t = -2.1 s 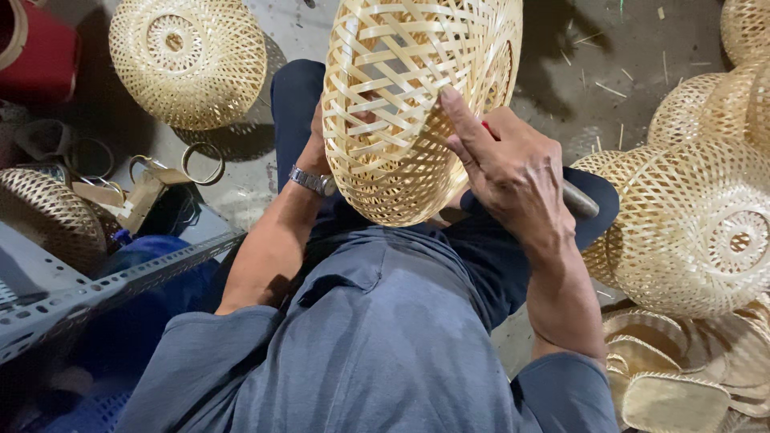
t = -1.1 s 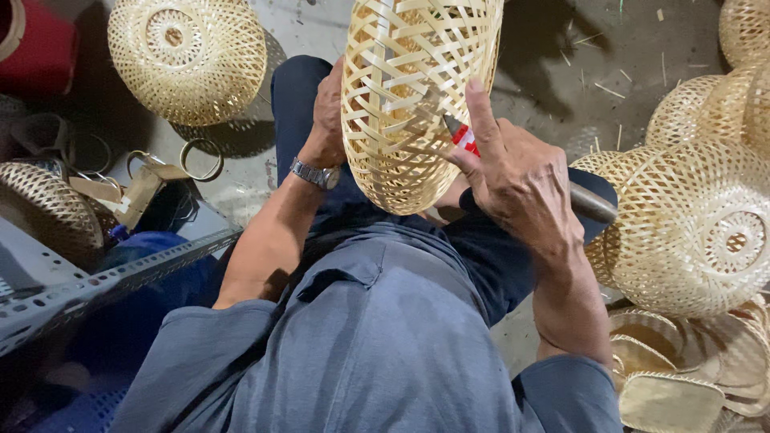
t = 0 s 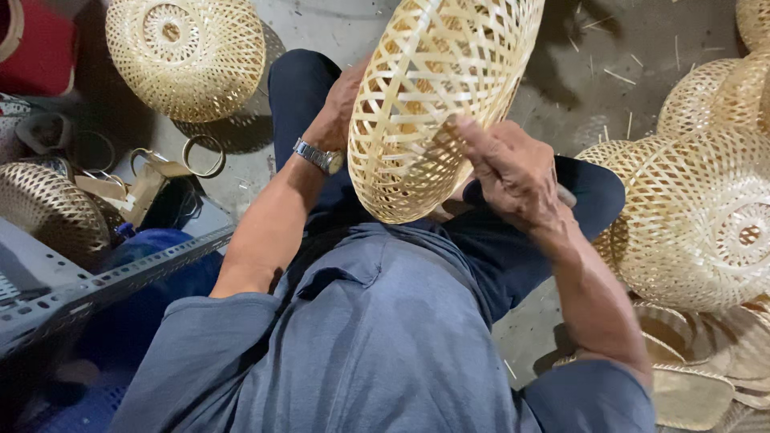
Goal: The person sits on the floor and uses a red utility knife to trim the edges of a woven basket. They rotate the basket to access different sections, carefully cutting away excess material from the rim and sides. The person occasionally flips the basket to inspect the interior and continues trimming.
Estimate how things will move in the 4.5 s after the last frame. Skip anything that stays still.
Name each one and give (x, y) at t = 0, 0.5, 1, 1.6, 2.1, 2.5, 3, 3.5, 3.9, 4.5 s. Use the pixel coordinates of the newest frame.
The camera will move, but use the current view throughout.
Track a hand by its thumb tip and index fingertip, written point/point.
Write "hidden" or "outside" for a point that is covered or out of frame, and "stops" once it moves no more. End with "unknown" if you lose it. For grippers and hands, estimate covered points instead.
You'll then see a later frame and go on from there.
round woven bamboo basket: (440, 96) (456, 85) (396, 48) (395, 46) (393, 50) (392, 46) (384, 46) (394, 53) (406, 65) (415, 66)
knife with red band and long dark handle: (520, 171) hidden hidden hidden (464, 175) (466, 172) (468, 168) (469, 164) (474, 167) (479, 169)
left hand: (382, 70)/(401, 54) (385, 41)/(414, 48) (314, 40)/(346, 28) (326, 70)/(350, 55) (335, 76)/(353, 56) (322, 70)/(347, 54) (327, 72)/(352, 57) (334, 79)/(352, 64) (345, 83)/(365, 66) (352, 52)/(370, 38)
right hand: (466, 152)/(457, 122) (512, 116)/(525, 98) (560, 120)/(580, 88) (510, 125)/(554, 89) (416, 152)/(473, 79) (431, 133)/(453, 84) (516, 110)/(540, 71) (429, 128)/(464, 71) (500, 97)/(513, 59) (440, 133)/(475, 74)

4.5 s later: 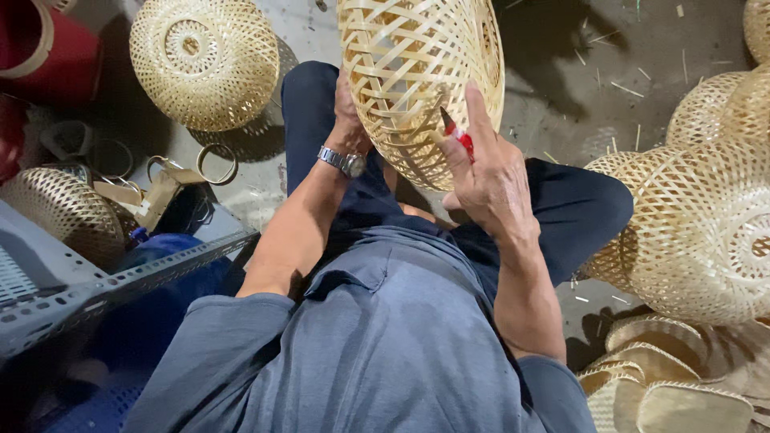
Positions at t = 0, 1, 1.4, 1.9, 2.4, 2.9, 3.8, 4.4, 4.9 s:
round woven bamboo basket: (420, 75) (432, 105) (435, 108) (417, 97) (411, 77) (417, 70) (417, 75) (419, 77) (412, 60)
knife with red band and long dark handle: (481, 174) (536, 156) (540, 172) (533, 168) (528, 166) (484, 181) hidden hidden hidden
left hand: (358, 63)/(376, 49) (387, 68)/(406, 60) (389, 70)/(409, 63) (365, 60)/(387, 50) (332, 46)/(362, 45) (347, 44)/(371, 41) (342, 51)/(370, 53) (350, 46)/(374, 33) (343, 39)/(367, 21)
right hand: (442, 139)/(476, 82) (465, 140)/(460, 102) (475, 152)/(473, 114) (605, 111)/(628, 92) (509, 135)/(550, 99) (439, 151)/(489, 87) (506, 128)/(544, 87) (493, 130)/(498, 100) (500, 129)/(490, 122)

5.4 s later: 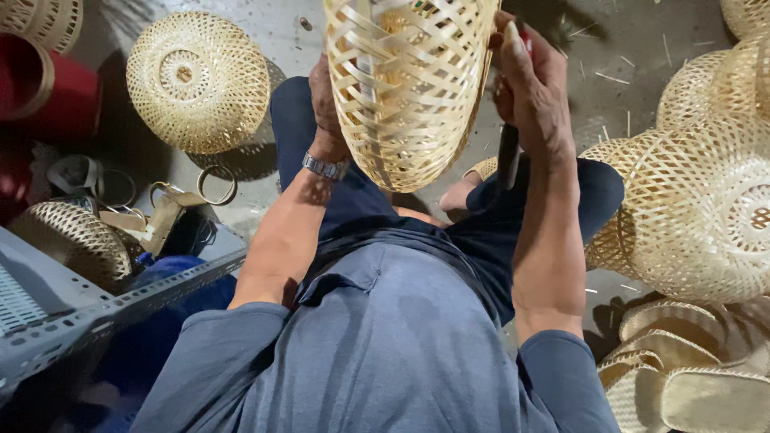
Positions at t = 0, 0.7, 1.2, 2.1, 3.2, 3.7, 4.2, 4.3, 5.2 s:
round woven bamboo basket: (409, 72) (415, 74) (413, 70) (405, 70) (409, 75) (420, 76) (428, 77) stops
knife with red band and long dark handle: (515, 106) (517, 89) (523, 105) (496, 155) (525, 125) (510, 125) (505, 120) (505, 120) (513, 122)
left hand: (326, 58)/(360, 46) (342, 44)/(368, 36) (339, 28)/(369, 22) (331, 22)/(361, 22) (340, 35)/(365, 38) (365, 49)/(374, 21) (353, 44)/(394, 51) (355, 46)/(394, 50) (351, 22)/(377, 9)
right hand: (515, 42)/(493, 21) (471, 77)/(495, 30) (497, 69)/(510, 31) (441, 147)/(476, 80) (517, 101)/(535, 63) (515, 63)/(493, 74) (511, 51)/(486, 42) (511, 52)/(487, 41) (485, 102)/(506, 67)

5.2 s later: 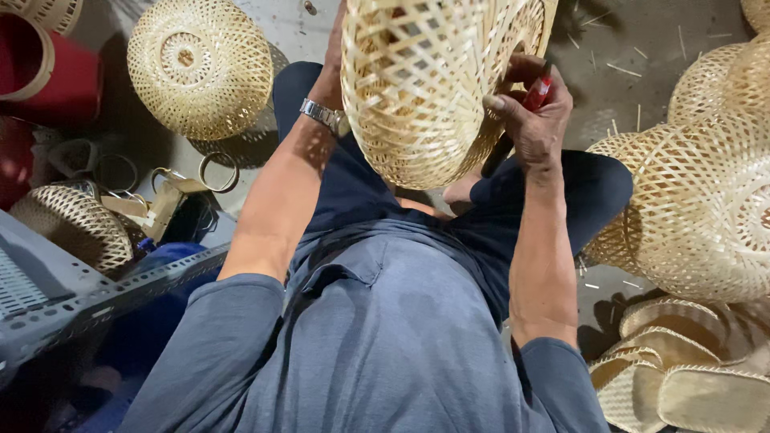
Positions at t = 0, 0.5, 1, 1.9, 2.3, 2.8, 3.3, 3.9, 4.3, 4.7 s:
knife with red band and long dark handle: (520, 118) (518, 123) (530, 151) (527, 157) (517, 156) (512, 158) (511, 160) (518, 160) (524, 160) (531, 163)
left hand: (355, 12)/outside (362, 33)/(380, 12) (351, 9)/(383, 10) (359, 7)/(399, 10) (359, 12)/(390, 18) (359, 18)/(392, 15) (381, 44)/(392, 18) (363, 29)/(391, 12) (364, 18)/(400, 11) (362, 20)/(397, 20)
right hand: (491, 97)/(514, 60) (483, 103)/(502, 65) (484, 120)/(504, 75) (458, 129)/(511, 58) (457, 130)/(490, 61) (452, 131)/(478, 67) (456, 124)/(463, 75) (457, 135)/(492, 71) (453, 138)/(498, 62) (458, 138)/(503, 62)

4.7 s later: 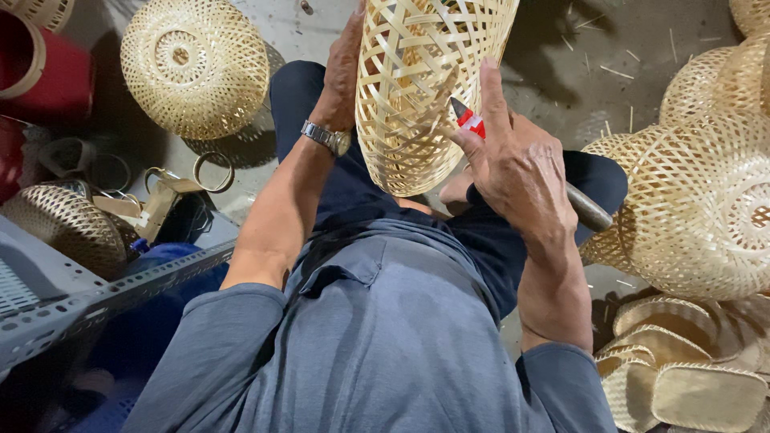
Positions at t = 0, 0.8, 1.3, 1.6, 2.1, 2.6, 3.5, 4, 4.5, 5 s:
knife with red band and long dark handle: (527, 161) (526, 165) (534, 170) (522, 163) (549, 174) (557, 173) (579, 176) (524, 158) (538, 151) (573, 145)
left hand: (357, 18)/(393, 18) (359, 12)/(393, 16) (362, 18)/(394, 19) (364, 16)/(400, 23) (362, 10)/(389, 16) (362, 13)/(384, 29) (363, 19)/(381, 36) (359, 12)/(385, 18) (374, 11)/(400, 20) (366, 10)/(384, 28)
right hand: (454, 136)/(499, 60) (449, 143)/(494, 64) (449, 147)/(492, 63) (449, 140)/(472, 71) (466, 147)/(504, 76) (467, 146)/(505, 73) (470, 147)/(506, 74) (462, 134)/(471, 81) (476, 138)/(463, 95) (526, 96)/(541, 61)

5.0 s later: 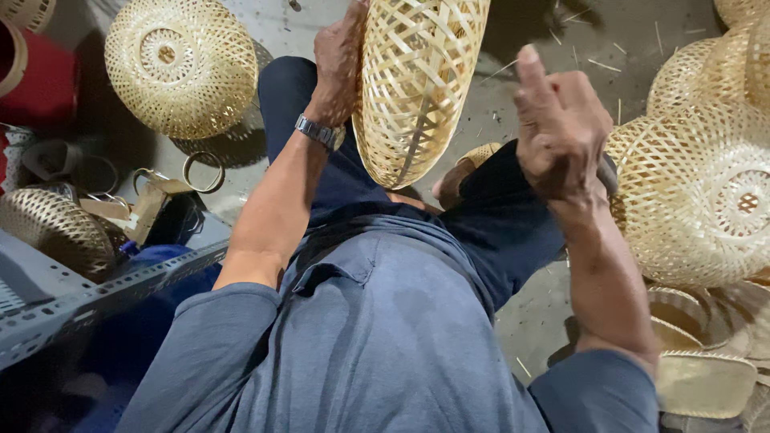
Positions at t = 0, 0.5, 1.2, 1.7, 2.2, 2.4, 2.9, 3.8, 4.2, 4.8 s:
round woven bamboo basket: (419, 72) (418, 70) (425, 57) (422, 57) (423, 63) (424, 65) (424, 63) (423, 69) (427, 66) (423, 62)
knife with red band and long dark handle: (565, 142) (539, 152) (506, 171) (527, 160) (532, 180) (537, 176) (541, 166) (541, 170) (545, 174) (535, 167)
left hand: (357, 10)/(376, 27) (350, 7)/(370, 27) (350, 5)/outside (345, 0)/(370, 6) outside/(381, 7) (363, 19)/outside (337, 1)/(379, 7) (343, 11)/(382, 19) (343, 11)/(373, 21) (341, 6)/(375, 9)
right hand: (518, 93)/(531, 58) (505, 117)/(526, 74) (460, 138)/(498, 81) (483, 124)/(528, 69) (467, 149)/(524, 77) (461, 144)/(523, 69) (470, 138)/(524, 56) (467, 138)/(499, 66) (463, 147)/(511, 65) (475, 137)/(484, 71)

